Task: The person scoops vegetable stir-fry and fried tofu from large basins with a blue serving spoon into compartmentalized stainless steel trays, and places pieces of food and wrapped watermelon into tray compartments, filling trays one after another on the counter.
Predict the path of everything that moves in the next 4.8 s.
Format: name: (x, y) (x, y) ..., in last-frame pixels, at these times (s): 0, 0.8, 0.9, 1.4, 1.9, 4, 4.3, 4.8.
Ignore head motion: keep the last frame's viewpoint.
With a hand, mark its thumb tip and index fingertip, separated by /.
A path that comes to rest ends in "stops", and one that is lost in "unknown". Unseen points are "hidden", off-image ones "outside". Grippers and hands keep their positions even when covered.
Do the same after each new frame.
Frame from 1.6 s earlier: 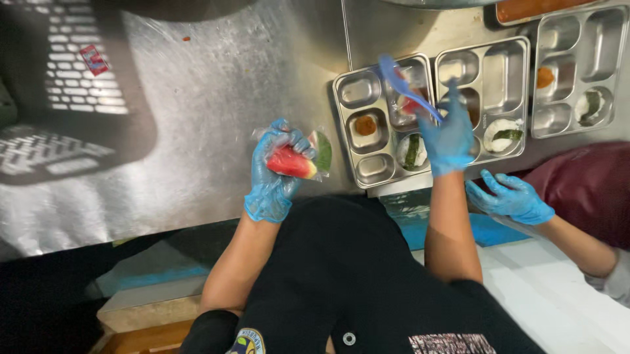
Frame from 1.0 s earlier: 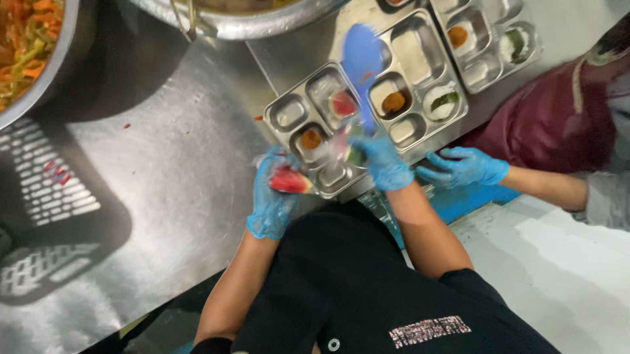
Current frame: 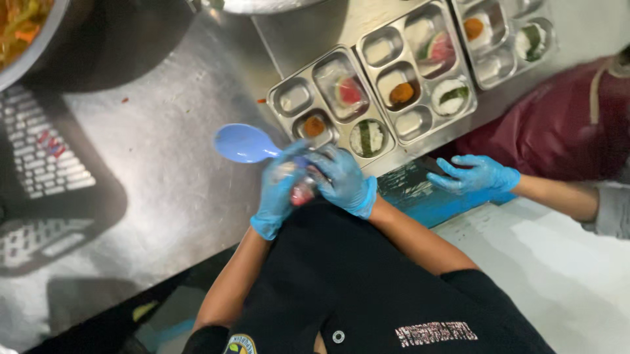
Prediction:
blue serving spoon: (264, 149) (224, 174) (211, 186) (192, 205) (201, 188) (314, 191) (303, 192) (308, 180)
wrapped watermelon slice: (302, 189) (399, 85) (458, 41) outside stops
left hand: (298, 170)/(301, 145) (280, 171)/(245, 138) (261, 177)/(229, 148) (225, 184)/(221, 171) (237, 195)/(239, 170) outside outside outside
right hand: (311, 172)/(309, 149) (390, 94)/(392, 75) (447, 41)/(458, 29) outside (242, 199)/(237, 169) (335, 210)/(331, 211) (324, 209)/(321, 214) (329, 197)/(324, 203)

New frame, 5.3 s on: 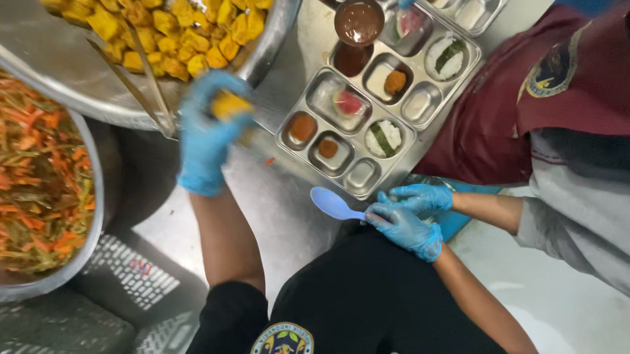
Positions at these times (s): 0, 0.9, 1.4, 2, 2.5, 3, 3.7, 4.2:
blue serving spoon: (342, 209) (431, 204) (439, 187) (338, 202) (366, 181) (405, 174) (413, 167) (435, 215)
handful of fried tofu: (229, 105) (334, 155) stops
left hand: (247, 114)/(242, 99) (408, 41)/(400, 24) (380, 71)/(380, 84) (278, 210)/(290, 216) (202, 89)/(189, 77) outside outside outside
right hand: (368, 217)/(368, 220) (454, 229)/(444, 231) (461, 210)/(449, 213) (375, 199)/(374, 200) (400, 188)/(397, 195) (431, 193)/(420, 200) (437, 192)/(426, 199) (438, 224)/(431, 226)

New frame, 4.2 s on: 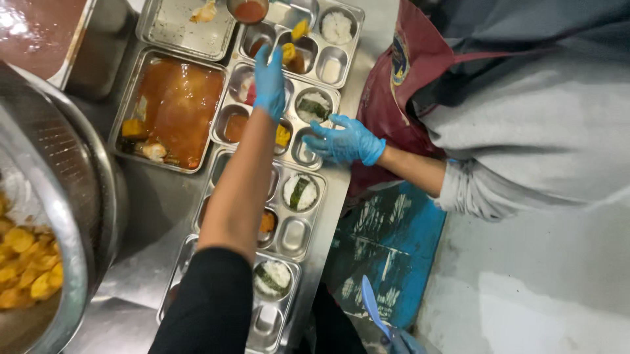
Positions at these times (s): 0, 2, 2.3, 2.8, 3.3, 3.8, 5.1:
blue serving spoon: (374, 310) outside outside outside outside outside outside
steel compartment tray: (241, 295) outside outside outside outside outside outside
steel compartment tray: (271, 205) (271, 205) (271, 205) (271, 205) (271, 205) (271, 205) (219, 334)
handful of fried tofu: (293, 41) hidden hidden hidden hidden hidden (173, 259)
left hand: (280, 41)/(270, 30) outside outside outside outside outside outside
right hand: (379, 320)/(374, 323) outside outside outside outside outside (178, 350)/(161, 341)

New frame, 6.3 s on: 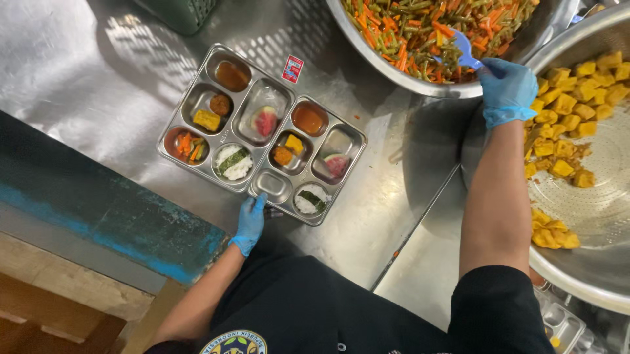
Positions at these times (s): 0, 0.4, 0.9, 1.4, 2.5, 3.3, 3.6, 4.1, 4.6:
blue serving spoon: (465, 53) (473, 55) (455, 55) (348, 128) (277, 202) (331, 234) (360, 248) (429, 342) (447, 245)
steel compartment tray: (308, 160) (306, 160) (306, 159) (307, 157) (269, 155) (197, 129) (178, 116) stops
steel compartment tray: hidden hidden hidden hidden hidden hidden hidden (486, 299) (380, 235)
scoop of vegetable stir-fry: (446, 41) (456, 49) (438, 49) (330, 129) (142, 145) stops
left hand: (263, 194)/(269, 196) (265, 191)/(272, 193) (266, 189)/(273, 188) (266, 190)/(271, 192) (203, 172)/(212, 170) (133, 153)/(144, 147) (200, 188)/(219, 197) (420, 287)/(413, 279) (320, 234)/(319, 222)
right hand: (480, 66)/(487, 56) (494, 72)/(502, 61) (479, 71)/(486, 62) (385, 137)/(384, 125) (306, 225)/(301, 209) (349, 263)/(348, 247) (373, 285)/(373, 265) outside (460, 283)/(467, 266)

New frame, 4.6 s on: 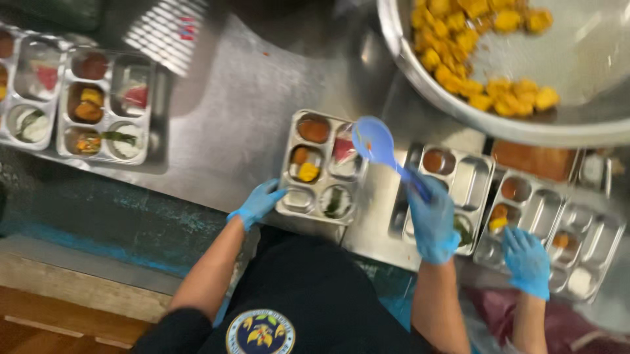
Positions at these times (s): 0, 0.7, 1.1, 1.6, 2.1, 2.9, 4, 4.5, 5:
blue serving spoon: (384, 152) outside outside (189, 102) (167, 136) (268, 150) hidden outside (234, 66)
steel compartment tray: (323, 167) (206, 128) (203, 119) (200, 107) (197, 114) (134, 114) stops
steel compartment tray: (453, 200) (453, 200) (453, 200) (453, 200) (453, 200) (453, 200) (302, 174) (276, 162) (271, 134)
scoop of vegetable stir-fry: hidden outside outside (184, 110) (101, 143) stops
scoop of vegetable stir-fry: hidden hidden hidden hidden hidden hidden hidden outside (212, 72)
left hand: (284, 191)/(285, 183) (194, 182)/(201, 180) (193, 171)/(202, 174) (196, 156)/(201, 158) (193, 162)/(200, 161) (126, 186)/(130, 184) (247, 198)/(246, 202) (225, 193)/(232, 205) (225, 178)/(233, 190)
right hand: (408, 187)/(412, 168) outside outside (219, 94)/(211, 87) (210, 136)/(182, 131) (298, 177)/(296, 163) unknown

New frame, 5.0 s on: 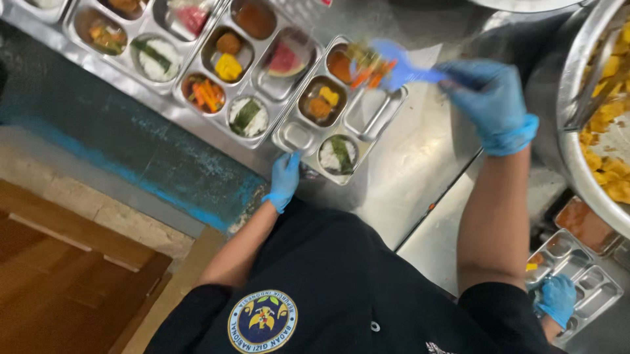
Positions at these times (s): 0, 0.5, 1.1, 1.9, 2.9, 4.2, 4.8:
blue serving spoon: (399, 69) (314, 140) (318, 142) (462, 253) hidden (514, 16) (371, 192)
steel compartment tray: (340, 110) (335, 120) (328, 122) (320, 127) stops
steel compartment tray: (556, 267) (556, 267) (556, 267) (556, 278) (392, 173) (393, 171) (400, 173)
scoop of vegetable stir-fry: (368, 65) (290, 151) stops
scoop of vegetable stir-fry: hidden hidden hidden hidden hidden outside (359, 194)
left hand: (298, 154)/(301, 167) (295, 158)/(299, 169) (268, 165)/(279, 170) (479, 268)/(468, 262) (331, 198)/(335, 198) (328, 192)/(329, 191) (321, 198)/(325, 197)
right hand: (443, 84)/(442, 67) (350, 158)/(335, 141) (337, 166)/(334, 145) (469, 291)/(472, 276) unknown

